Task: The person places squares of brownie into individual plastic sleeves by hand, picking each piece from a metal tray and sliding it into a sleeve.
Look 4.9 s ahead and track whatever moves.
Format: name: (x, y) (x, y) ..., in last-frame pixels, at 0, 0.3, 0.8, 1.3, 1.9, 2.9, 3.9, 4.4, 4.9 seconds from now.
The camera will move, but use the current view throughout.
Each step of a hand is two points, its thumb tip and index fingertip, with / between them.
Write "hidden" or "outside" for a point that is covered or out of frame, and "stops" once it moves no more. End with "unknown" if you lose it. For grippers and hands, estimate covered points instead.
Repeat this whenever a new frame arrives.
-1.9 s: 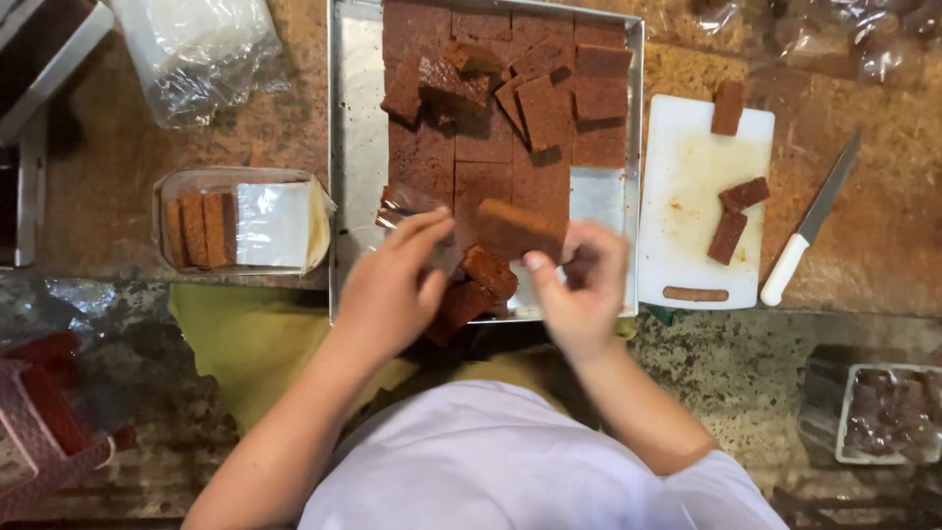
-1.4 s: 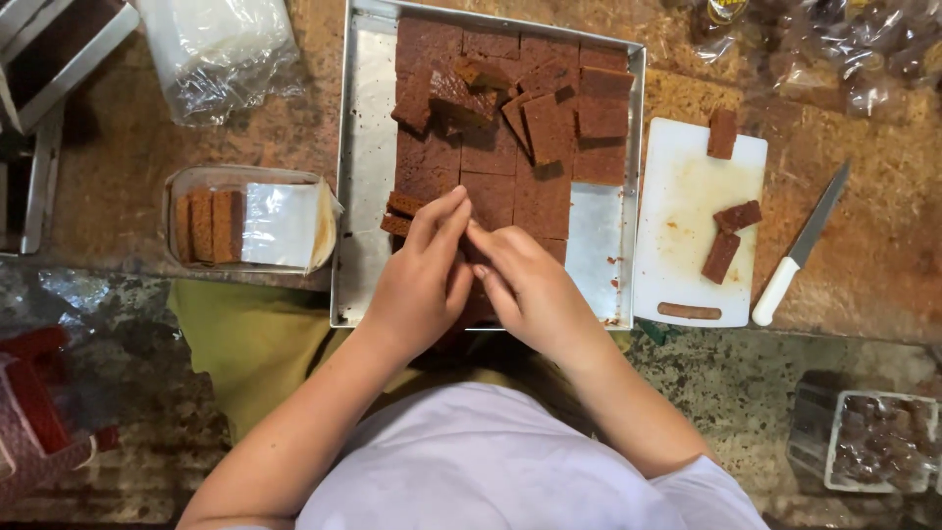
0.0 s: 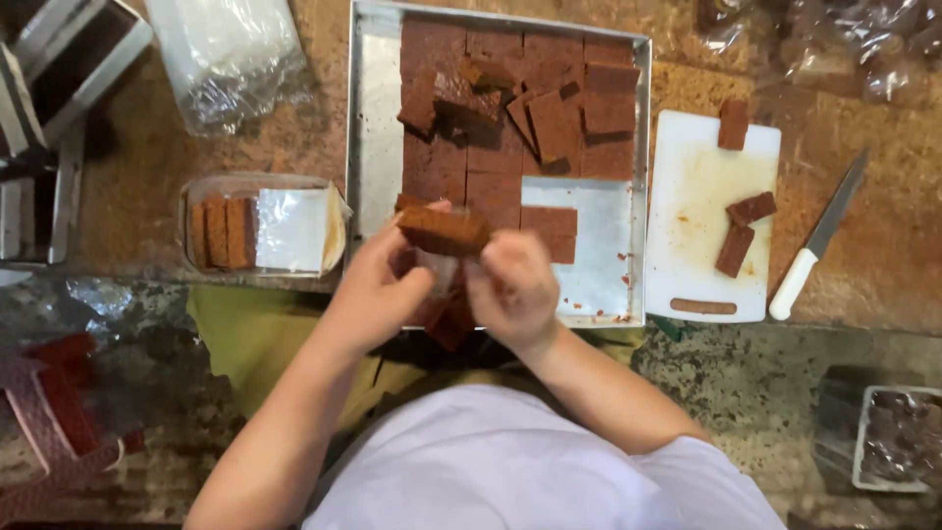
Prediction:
brownie piece: (443, 231) (442, 243) (485, 252) hidden hidden hidden hidden hidden hidden
brownie piece: (549, 222) (549, 222) (549, 222) (550, 232) (469, 244) hidden hidden hidden hidden
brownie piece: (556, 249) (556, 249) (556, 249) (556, 249) (556, 249) (556, 249) (538, 321) (543, 319) (483, 270)
clear plastic sleeve: (437, 268) (430, 198) (501, 254) hidden hidden hidden hidden hidden hidden
clear plastic sleeve: hidden hidden hidden (298, 228) (460, 226) hidden hidden hidden hidden
clear plastic sleeve: hidden hidden hidden hidden hidden (297, 218) (295, 214) (298, 214) (471, 257)
left hand: (426, 277)/(452, 226) (435, 258)/(444, 208) (499, 319)/(526, 290) (314, 245)/(304, 251) (443, 254)/(466, 200) (327, 258)/(326, 249) (316, 231)/(313, 215) (314, 235)/(327, 194) (464, 285)/(489, 236)
right hand: (466, 265)/(484, 252) (442, 273)/(431, 255) (482, 239)/(470, 213) (549, 253)/(571, 217) (475, 274)/(500, 272) (681, 254)/(690, 255) (546, 327)/(550, 323) (545, 322)/(554, 302) (495, 289)/(509, 282)

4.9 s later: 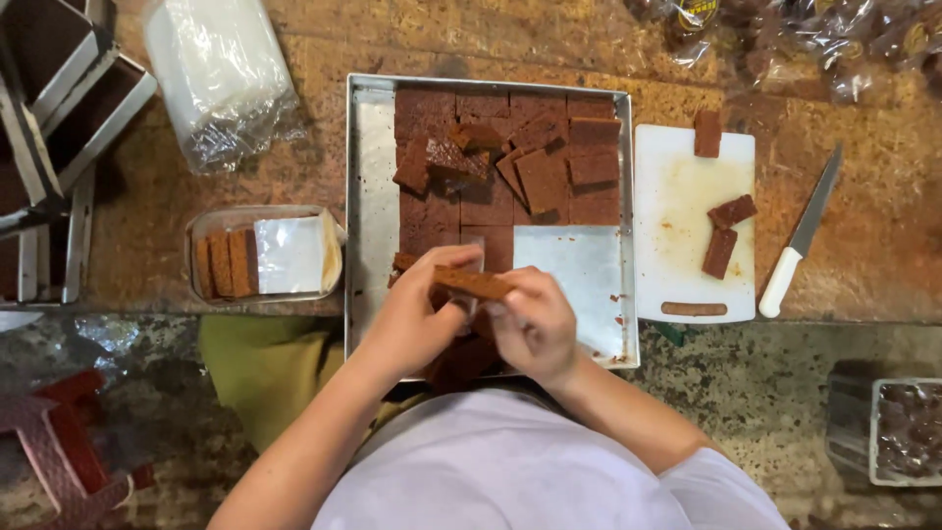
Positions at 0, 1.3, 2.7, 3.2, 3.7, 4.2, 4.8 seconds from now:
brownie piece: (408, 262) (408, 262) (423, 269) (431, 254) (421, 256) (435, 251) (422, 280)
clear plastic sleeve: hidden hidden (295, 248) (413, 274) (399, 272) (382, 269) (408, 258)
left hand: (458, 300)/(480, 252) (329, 273)/(324, 262) (320, 271)/(324, 268) (406, 306)/(420, 271) (414, 305)/(422, 277) (385, 301)/(394, 252) (406, 284)/(405, 236)
right hand: (488, 302)/(500, 294) (543, 271)/(548, 247) (434, 286)/(435, 265) (450, 241)/(450, 216) (440, 255)/(434, 236) (450, 258)/(476, 208) (433, 299)/(421, 291)

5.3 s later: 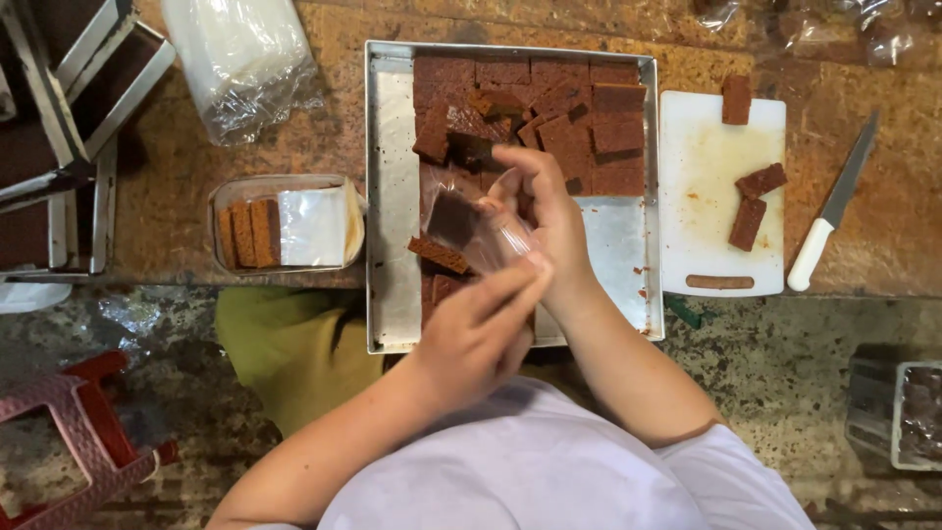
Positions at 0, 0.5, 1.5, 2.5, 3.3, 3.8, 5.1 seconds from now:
brownie piece: (439, 255) (439, 255) (434, 234) hidden hidden hidden hidden
brownie piece: (447, 289) (447, 289) (447, 289) (457, 290) (458, 201) hidden (485, 208)
clear plastic sleeve: hidden (320, 216) (432, 205) hidden hidden hidden hidden
clear plastic sleeve: hidden hidden hidden (318, 212) (456, 195) (455, 164) (488, 204)
left hand: (531, 313)/(555, 277) (347, 247)/(341, 248) (434, 247)/(433, 193) (342, 244)/(348, 232) (500, 274)/(514, 223) (482, 257)/(485, 194) (525, 295)/(566, 242)
right hand: (489, 195)/(506, 148) (523, 206)/(514, 179) (442, 243)/(422, 215) (469, 296)/(463, 270) (493, 233)/(484, 244) (466, 287)/(470, 270) (542, 254)/(525, 210)

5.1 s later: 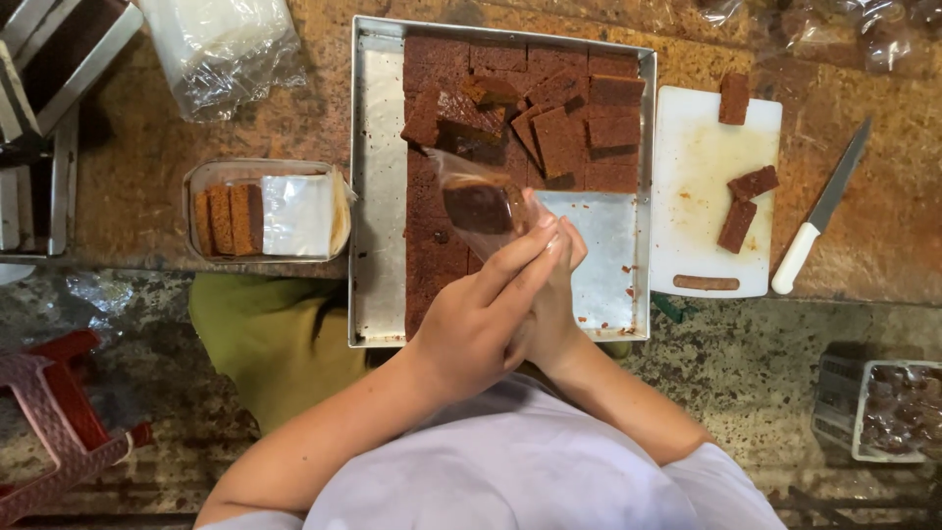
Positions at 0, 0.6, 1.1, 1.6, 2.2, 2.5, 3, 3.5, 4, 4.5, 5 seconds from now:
brownie piece: (477, 206) (506, 216) (456, 244) hidden hidden hidden hidden hidden hidden hidden hidden
brownie piece: (478, 321) (478, 321) (478, 321) (478, 321) (528, 225) (492, 247) (486, 187) (496, 212) hidden hidden hidden
brownie piece: (453, 340) (453, 340) (453, 340) (453, 340) (453, 340) (453, 340) (453, 340) (453, 340) (453, 340) (477, 226) (472, 190)
clear plastic sleeve: (480, 202) (528, 214) (500, 241) hidden hidden hidden hidden hidden hidden hidden hidden
clear plastic sleeve: hidden hidden hidden (299, 202) (409, 210) (488, 226) (479, 153) (511, 209) hidden hidden hidden
clear plastic sleeve: hidden hidden hidden hidden hidden hidden hidden hidden (301, 204) (453, 253) (469, 163)
left hand: (515, 299)/(560, 246) (531, 323)/(588, 278) (465, 222)/(462, 232) (328, 224)/(308, 229) (420, 246)/(435, 218) (476, 251)/(494, 197) (515, 243)/(549, 201) (559, 317)/(599, 272) (335, 239)/(316, 226) (451, 270)/(475, 198) (503, 269)/(529, 216)
right hand: (533, 255)/(518, 208) (507, 234)/(514, 206) (484, 262)/(477, 219) (499, 311)/(478, 249) (543, 224)/(559, 179) (497, 270)/(515, 271) (537, 206)/(560, 192) (538, 194)/(546, 165) (499, 233)/(504, 172) (492, 244)/(528, 212) (514, 200)/(539, 182)

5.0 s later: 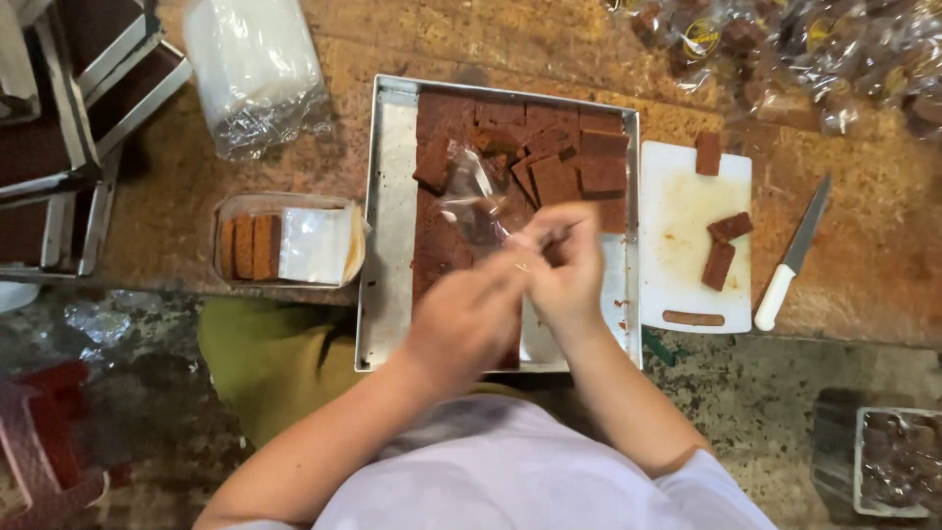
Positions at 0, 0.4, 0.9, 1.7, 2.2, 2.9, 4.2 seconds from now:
brownie piece: (480, 221) (544, 172) hidden hidden hidden hidden hidden
brownie piece: (555, 180) (545, 197) (537, 211) (452, 227) (541, 149) hidden hidden
clear plastic sleeve: (477, 199) (539, 155) hidden hidden hidden hidden hidden
clear plastic sleeve: hidden (315, 240) (319, 237) (453, 208) (552, 148) hidden hidden
left hand: (506, 293)/(531, 245) (387, 275)/(407, 248) (323, 266)/(325, 253) (477, 282)/(496, 245) (360, 269)/(361, 242) (296, 253)/(312, 225) (342, 260)/(332, 262)
right hand: (516, 233)/(538, 216) (598, 192)/(624, 143) (519, 226)/(536, 199) (508, 241)/(508, 230) (599, 171)/(603, 145) (537, 203)/(539, 190) (594, 169)/(598, 143)

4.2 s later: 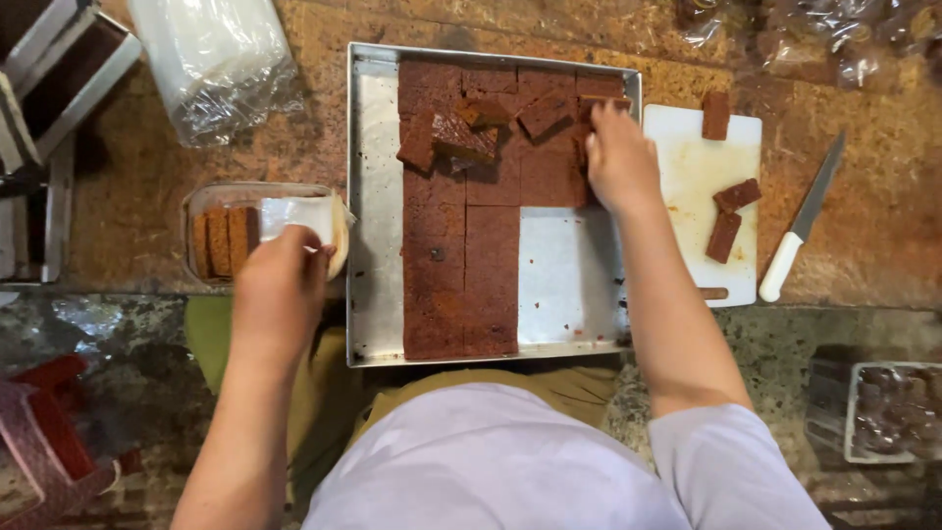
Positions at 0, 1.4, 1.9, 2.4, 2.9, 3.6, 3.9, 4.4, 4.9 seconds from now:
brownie piece: (592, 150) (446, 257) hidden hidden hidden hidden hidden hidden hidden
brownie piece: (492, 224) (492, 224) (492, 224) (493, 222) (407, 250) (447, 248) hidden hidden hidden
brownie piece: (492, 256) (492, 256) (492, 256) (492, 256) (492, 256) (492, 256) (492, 256) (503, 238) (429, 262)
clear plastic sleeve: (296, 222) (440, 202) hidden hidden hidden hidden hidden hidden hidden
clear plastic sleeve: hidden hidden hidden (300, 224) (362, 239) (452, 233) hidden hidden hidden
clear plastic sleeve: hidden hidden hidden hidden hidden hidden (295, 221) (296, 230) (417, 231)
left hand: (325, 250)/(314, 253) (447, 258)/(452, 206) (497, 313)/(520, 292) (332, 245)/(316, 244) (379, 265)/(392, 232) (498, 329)/(522, 286) (327, 249)/(317, 232) (308, 266)/(308, 257) (398, 267)/(416, 219)
right hand: (592, 137)/(596, 107) (465, 259)/(454, 251) (492, 263)/(473, 246) (497, 227)/(521, 222) (433, 280)/(452, 233) (465, 229)/(465, 185) (553, 217)/(594, 155) (511, 258)/(520, 234) (437, 287)/(437, 287)

